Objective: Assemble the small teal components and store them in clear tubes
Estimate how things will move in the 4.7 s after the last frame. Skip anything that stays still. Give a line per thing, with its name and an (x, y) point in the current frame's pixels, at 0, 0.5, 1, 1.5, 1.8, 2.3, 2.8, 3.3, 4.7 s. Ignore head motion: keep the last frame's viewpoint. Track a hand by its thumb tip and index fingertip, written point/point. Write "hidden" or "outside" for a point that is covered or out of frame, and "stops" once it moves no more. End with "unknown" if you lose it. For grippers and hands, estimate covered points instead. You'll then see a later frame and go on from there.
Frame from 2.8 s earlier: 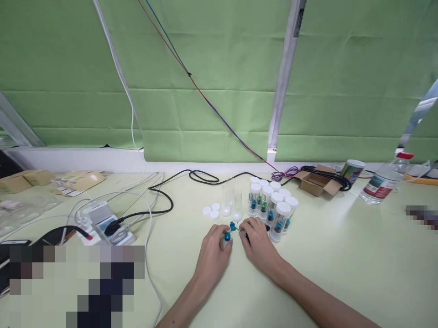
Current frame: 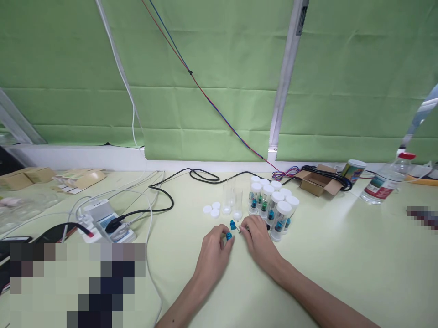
small teal component: (229, 236) (229, 235) (232, 236) (236, 238) stops
left hand: (231, 237)/(231, 238) (237, 233)/(229, 238) (239, 232)/(239, 239) (238, 229)/(243, 233) (239, 230)/(243, 233) (240, 231)/(242, 239) (240, 231)/(242, 239) (240, 231)/(242, 241) (239, 230)/(241, 237)

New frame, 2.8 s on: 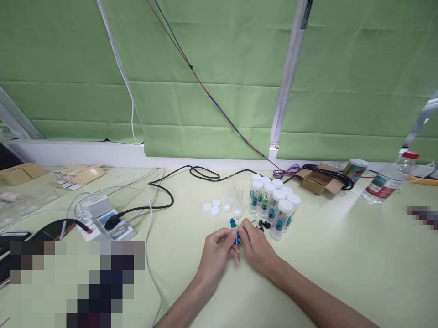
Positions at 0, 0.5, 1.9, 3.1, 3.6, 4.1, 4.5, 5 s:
left hand: (240, 229)/(242, 237) (241, 229)/(242, 239) (239, 228)/(241, 235) (235, 228)/(236, 232) stops
right hand: (240, 228)/(242, 238) (239, 229)/(242, 239) (241, 226)/(243, 236) (244, 230)/(239, 229) (245, 231)/(240, 230) (247, 231)/(242, 233) stops

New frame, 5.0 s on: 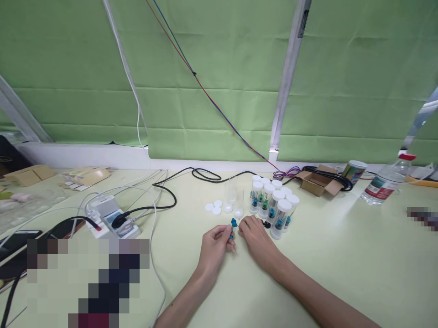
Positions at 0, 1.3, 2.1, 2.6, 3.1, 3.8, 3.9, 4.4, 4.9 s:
left hand: (235, 225)/(235, 231) (237, 229)/(238, 231) (237, 232)/(241, 231) (237, 233)/(242, 231) (239, 233)/(243, 231) (242, 234)/(249, 231) (242, 234)/(248, 230) (242, 233)/(246, 228) (241, 230)/(243, 229)
right hand: (244, 229)/(240, 234) (252, 221)/(248, 221) (255, 223)/(252, 226) (254, 226)/(250, 228) (254, 225)/(251, 227) (257, 218)/(256, 219) (256, 218)/(255, 218) (252, 221)/(249, 216) (250, 222)/(246, 210)

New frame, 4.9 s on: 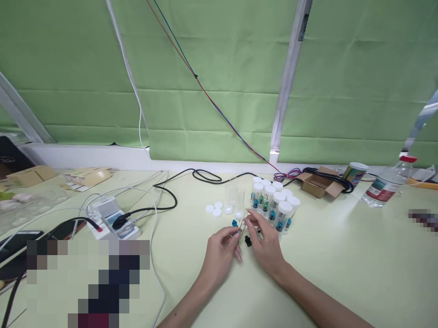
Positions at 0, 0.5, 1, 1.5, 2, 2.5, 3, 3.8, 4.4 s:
thin metal rod: (244, 223) (227, 215) stops
left hand: (242, 232)/(244, 231) (231, 224)/(232, 223) (233, 224)/(233, 223) stops
right hand: (250, 224)/(247, 212) (245, 229)/(242, 227) (245, 237)/(244, 238) (245, 234)/(244, 238) (246, 240)/(241, 233) (246, 237)/(240, 232) (247, 236)/(240, 230) (244, 239)/(239, 232) (244, 236)/(240, 238)

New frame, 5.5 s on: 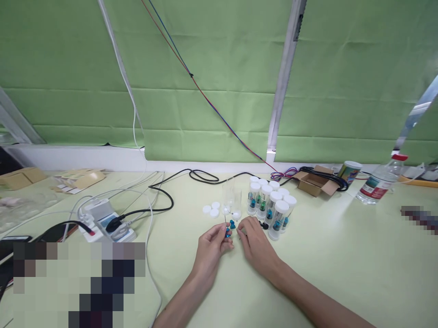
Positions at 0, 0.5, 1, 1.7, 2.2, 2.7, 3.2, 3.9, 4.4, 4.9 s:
small metal hex key: (237, 229) (237, 221) (237, 227) (237, 227) (238, 227) (238, 226) (238, 220) (234, 229) stops
right hand: (243, 229)/(239, 234) (247, 227)/(242, 226) (247, 227)/(240, 229) (247, 228)/(239, 231) (248, 228)/(239, 231) (246, 227)/(240, 231) (246, 226)/(240, 227) (243, 233)/(233, 232) (242, 235)/(230, 228) (242, 233)/(232, 227)

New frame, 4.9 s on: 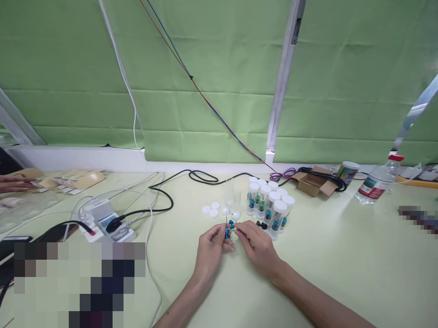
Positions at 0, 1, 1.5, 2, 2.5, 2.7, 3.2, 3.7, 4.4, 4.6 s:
small teal component: (227, 233) (226, 234) (236, 244) (230, 237) (222, 231) stops
thin metal rod: (227, 218) (222, 218) (234, 224) (227, 219) (217, 214) stops
small metal hex key: (232, 229) (236, 225) (241, 225) (240, 223) (233, 229) hidden hidden hidden hidden hidden
left hand: (229, 226)/(232, 225) (227, 225)/(229, 225) (237, 234)/(239, 236) (231, 225)/(232, 229) (223, 221)/(224, 225) stops
right hand: (241, 233)/(231, 227) (244, 228)/(237, 224) (249, 225)/(242, 219) (249, 227)/(240, 223) (241, 233)/(231, 229) (238, 240)/(225, 238) (230, 265)/(229, 264) (225, 263)/(224, 253) (230, 252)/(231, 256) (236, 236)/(236, 243)

